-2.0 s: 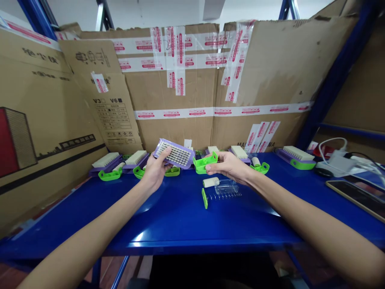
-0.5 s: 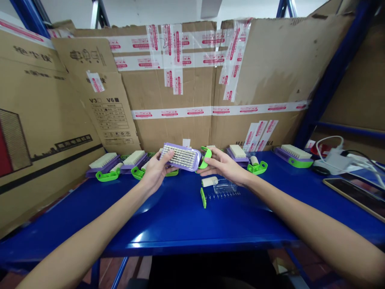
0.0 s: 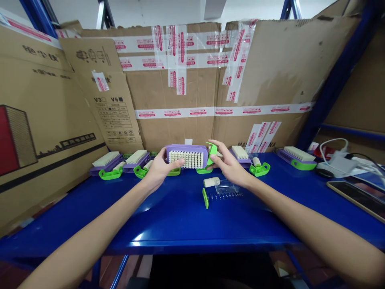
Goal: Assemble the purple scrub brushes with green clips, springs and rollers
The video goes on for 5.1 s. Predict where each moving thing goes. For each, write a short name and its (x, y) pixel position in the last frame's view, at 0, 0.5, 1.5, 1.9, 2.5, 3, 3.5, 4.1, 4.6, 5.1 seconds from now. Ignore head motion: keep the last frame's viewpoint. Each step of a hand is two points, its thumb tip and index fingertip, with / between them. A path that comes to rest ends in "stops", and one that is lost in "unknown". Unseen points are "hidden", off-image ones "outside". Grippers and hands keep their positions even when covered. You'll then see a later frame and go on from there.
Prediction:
left hand: (185, 160)/(178, 148) (180, 151)/(180, 149) (185, 163)/(176, 148) (186, 165)/(175, 147) (186, 159)/(181, 151) (185, 155)/(190, 155) (187, 159)/(192, 159) (186, 156)/(186, 151) (187, 157)/(193, 157) (187, 157)/(193, 158)
right hand: (210, 154)/(206, 141) (213, 148)/(210, 141) (212, 155)/(206, 139) (212, 155)/(206, 140) (212, 154)/(207, 141) (210, 151)/(207, 149) (212, 151)/(209, 148) (219, 148)/(213, 142) (215, 147)/(214, 146) (214, 148)/(213, 147)

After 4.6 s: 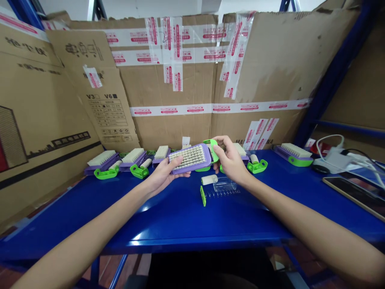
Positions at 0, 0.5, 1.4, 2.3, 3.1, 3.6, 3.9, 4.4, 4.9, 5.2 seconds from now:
purple scrub brush: (189, 158) (190, 158) (196, 165) (192, 160) (190, 161) (189, 159) (186, 156) (186, 157) (188, 160) (187, 160)
green U-shaped clip: (212, 150) (213, 152) (220, 145) (215, 152) (210, 156) (210, 155) (209, 154) (208, 153) (211, 157) (212, 158)
left hand: (184, 155)/(190, 155) (184, 155)/(190, 156) (192, 170)/(187, 157) (186, 163)/(182, 152) (183, 154)/(190, 155) (182, 152)/(188, 154) (180, 150)/(186, 152) (180, 150)/(187, 152) (182, 153)/(188, 155) (183, 159)/(184, 153)
right hand: (213, 144)/(212, 143) (212, 146)/(211, 145) (222, 146)/(215, 136) (217, 151)/(210, 141) (208, 150)/(202, 147) (207, 150)/(200, 147) (207, 151)/(200, 143) (202, 162)/(199, 142) (204, 171)/(201, 146) (204, 171)/(201, 143)

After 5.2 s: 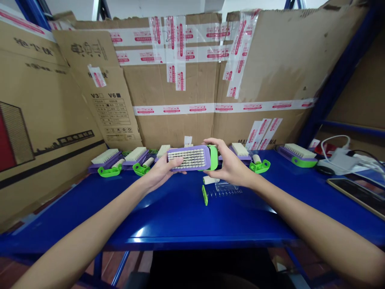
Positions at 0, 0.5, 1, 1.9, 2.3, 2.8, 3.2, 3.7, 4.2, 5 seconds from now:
green U-shaped clip: (214, 157) (215, 163) (214, 164) (213, 160) (212, 162) (212, 162) (212, 162) (212, 163) (214, 167) (212, 164)
right hand: (205, 170)/(203, 142) (205, 176)/(202, 150) (204, 178)/(200, 153) (201, 174)/(199, 144) (200, 176)/(199, 142) (199, 177)/(198, 143) (198, 177)/(197, 143) (198, 176)/(197, 143) (197, 177)/(196, 144) (203, 174)/(200, 142)

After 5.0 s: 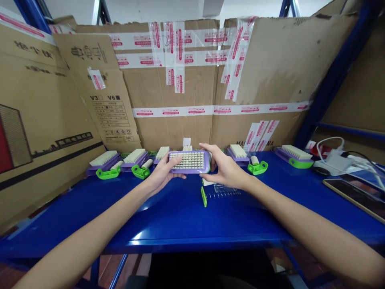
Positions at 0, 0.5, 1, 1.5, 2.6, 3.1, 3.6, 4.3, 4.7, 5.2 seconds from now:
green U-shaped clip: (211, 166) (210, 164) hidden hidden (204, 157) (205, 158) (202, 162) hidden hidden hidden
left hand: (184, 155)/(183, 155) (184, 155)/(182, 154) (186, 156)/(183, 155) (186, 157)/(181, 154) (188, 165)/(173, 147) (189, 166)/(175, 145) (187, 161)/(170, 143) (189, 165)/(172, 144) (195, 175)/(180, 148) (194, 170)/(184, 151)
right hand: (202, 176)/(199, 144) (202, 174)/(197, 149) (204, 175)/(199, 146) (206, 176)/(199, 147) (204, 172)/(202, 145) (200, 174)/(198, 152) (197, 179)/(194, 157) (194, 181)/(192, 157) (193, 181)/(194, 156) (195, 175)/(198, 157)

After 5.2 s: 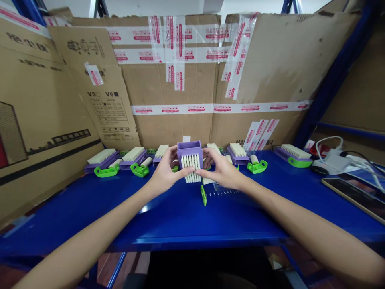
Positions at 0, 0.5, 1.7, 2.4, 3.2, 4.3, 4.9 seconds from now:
left hand: (194, 169)/(184, 149) (195, 173)/(187, 154) (195, 173)/(188, 156) (194, 173)/(188, 156) (195, 175)/(188, 154) (195, 185)/(188, 155) (192, 169)/(185, 153)
right hand: (195, 173)/(198, 155) (196, 182)/(194, 152) (198, 175)/(195, 160) (198, 182)/(195, 158) (203, 180)/(198, 159) (204, 183)/(203, 180) (204, 178)/(203, 177)

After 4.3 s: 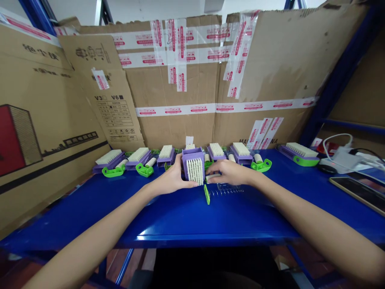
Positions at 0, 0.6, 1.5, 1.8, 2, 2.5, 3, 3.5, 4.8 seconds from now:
metal spring with green end cap: (220, 193) (220, 193) (220, 193) (220, 193) (220, 193) (214, 194) (208, 185) (205, 166) (214, 149)
left hand: (198, 184)/(191, 155) (195, 169)/(188, 153) stops
right hand: (208, 183)/(207, 180) (207, 178)/(207, 176) (209, 176)/(211, 176) (211, 180)/(217, 182) (210, 187)/(220, 191) (208, 203)/(215, 195) (206, 194)/(211, 191) (202, 167)/(210, 173) (210, 150)/(210, 155)

